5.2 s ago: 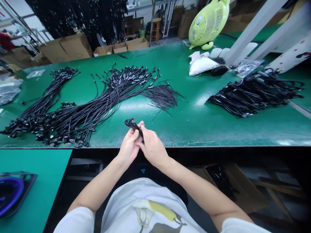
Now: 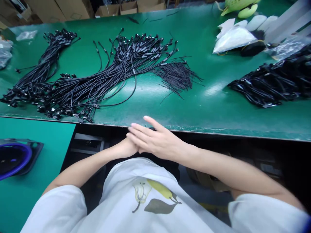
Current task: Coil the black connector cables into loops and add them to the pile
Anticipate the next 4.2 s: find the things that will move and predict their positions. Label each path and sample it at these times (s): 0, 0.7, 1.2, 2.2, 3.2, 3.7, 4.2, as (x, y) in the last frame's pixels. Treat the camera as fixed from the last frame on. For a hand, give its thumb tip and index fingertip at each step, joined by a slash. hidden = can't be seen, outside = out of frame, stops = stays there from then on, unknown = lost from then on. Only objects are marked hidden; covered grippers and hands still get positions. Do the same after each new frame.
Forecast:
black connector cable: (142, 141) (143, 147) (147, 145) (146, 145) (138, 114) (136, 116) (139, 116)
left hand: (147, 141)/(143, 146) (147, 159)/(143, 150) (147, 147)/(143, 149) (154, 136)/(155, 149) (139, 115)/(142, 119) (136, 117)/(141, 122) (138, 117)/(142, 124)
right hand: (143, 139)/(139, 135) (144, 152)/(151, 144) (148, 149)/(153, 147) (156, 139)/(156, 140) (144, 131)/(143, 120) (141, 131)/(140, 129) (142, 132)/(141, 131)

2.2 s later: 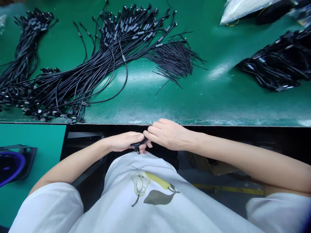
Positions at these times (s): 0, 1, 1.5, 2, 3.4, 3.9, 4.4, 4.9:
black connector cable: (139, 144) (128, 111) (126, 114) (128, 114) (148, 112) (149, 114) (143, 126) (150, 130)
left hand: (146, 136)/(149, 148) (129, 113)/(133, 116) (125, 115)/(132, 119) (127, 115)/(134, 122) (142, 122)/(146, 120) (145, 119)/(145, 112) (143, 118)/(144, 131) (154, 130)/(150, 137)
right hand: (149, 138)/(150, 137) (136, 129)/(134, 118) (132, 131)/(132, 128) (133, 131)/(133, 130) (148, 110)/(147, 105) (153, 106)/(148, 105) (151, 124)/(142, 119) (152, 128)/(157, 130)

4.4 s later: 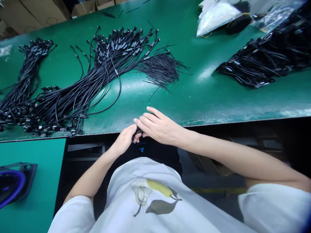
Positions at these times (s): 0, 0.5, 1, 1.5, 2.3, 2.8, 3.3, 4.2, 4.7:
black connector cable: (138, 132) (145, 135) (129, 109) (133, 107) (136, 112) (140, 136) (147, 134) (125, 128) (136, 117)
black twist tie: hidden hidden hidden (175, 72) (142, 120) hidden hidden hidden hidden
left hand: (137, 125)/(139, 137) (149, 135)/(146, 142) (132, 113)/(133, 121) (134, 111)/(136, 118) (138, 117)/(143, 116) (140, 129)/(140, 140) (145, 137)/(141, 141) (117, 117)/(129, 126) (133, 123)/(138, 114)
right hand: (145, 129)/(136, 126) (147, 134)/(153, 135) (170, 75)/(167, 75) (177, 72)/(175, 74) (147, 121)/(146, 124) (141, 134)/(145, 136) (146, 139)/(151, 138) (133, 127)/(137, 131) (137, 120)/(141, 127)

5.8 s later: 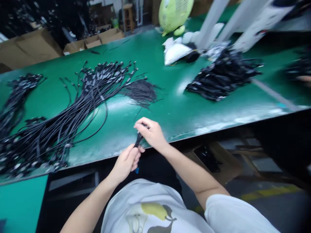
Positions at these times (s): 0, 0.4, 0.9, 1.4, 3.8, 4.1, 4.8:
black connector cable: (139, 139) (186, 102) (232, 54) hidden hidden hidden hidden
black connector cable: hidden hidden hidden hidden (132, 100) (72, 129) (88, 139)
left hand: (137, 146)/(142, 152) (135, 140)/(137, 135) (135, 143)/(139, 142) (80, 144)/(83, 141) (78, 148)/(77, 152) (76, 140)/(78, 143) (50, 161)/(64, 152)
right hand: (134, 125)/(135, 126) (183, 97)/(180, 103) (220, 60)/(236, 56) (157, 98)/(153, 95) unknown

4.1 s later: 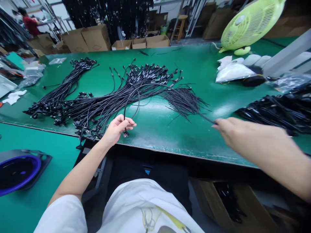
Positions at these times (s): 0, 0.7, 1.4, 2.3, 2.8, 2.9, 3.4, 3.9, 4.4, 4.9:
black connector cable: (127, 110) (144, 122) (164, 137) (161, 137) (166, 146) (164, 142) (159, 152) (162, 155) (172, 149) (162, 123)
left hand: (130, 120)/(127, 123) (116, 127)/(126, 125) (157, 141)/(158, 147) (159, 140)/(160, 147) (166, 152)/(164, 162) (166, 150)/(162, 158) (162, 147)/(159, 156) (164, 156)/(159, 163) (169, 147)/(163, 155) (165, 125)/(164, 130)
right hand: (218, 130)/(217, 136) (202, 123)/(194, 124) (169, 138)/(171, 135) (176, 129)/(169, 138) (178, 137)/(166, 138) (175, 137)/(167, 128) (167, 154)/(164, 155) (164, 159)/(166, 160) (179, 138)/(177, 143) (208, 105)/(206, 104)

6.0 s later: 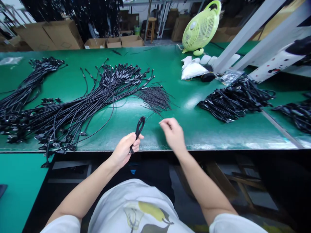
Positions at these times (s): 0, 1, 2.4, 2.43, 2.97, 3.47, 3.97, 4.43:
black connector cable: (138, 133) (129, 161) (130, 141) (129, 142) (127, 133) (195, 115) (235, 90) hidden
black connector cable: (113, 109) (113, 109) (113, 109) (113, 109) (113, 109) (113, 109) (109, 116) (119, 127)
left hand: (137, 133)/(142, 138) (138, 154)/(133, 157) (131, 149)/(135, 138) (130, 148)/(136, 138) (135, 135)/(134, 128) (127, 142)/(128, 129) (91, 138)/(93, 134) (90, 156)/(98, 150)
right hand: (164, 121)/(162, 122) (140, 158)/(138, 153) (134, 138)/(135, 144) (134, 139)/(135, 144) (140, 139)/(140, 136) (195, 115)/(191, 118) (222, 96)/(232, 90) (120, 108)/(117, 108)

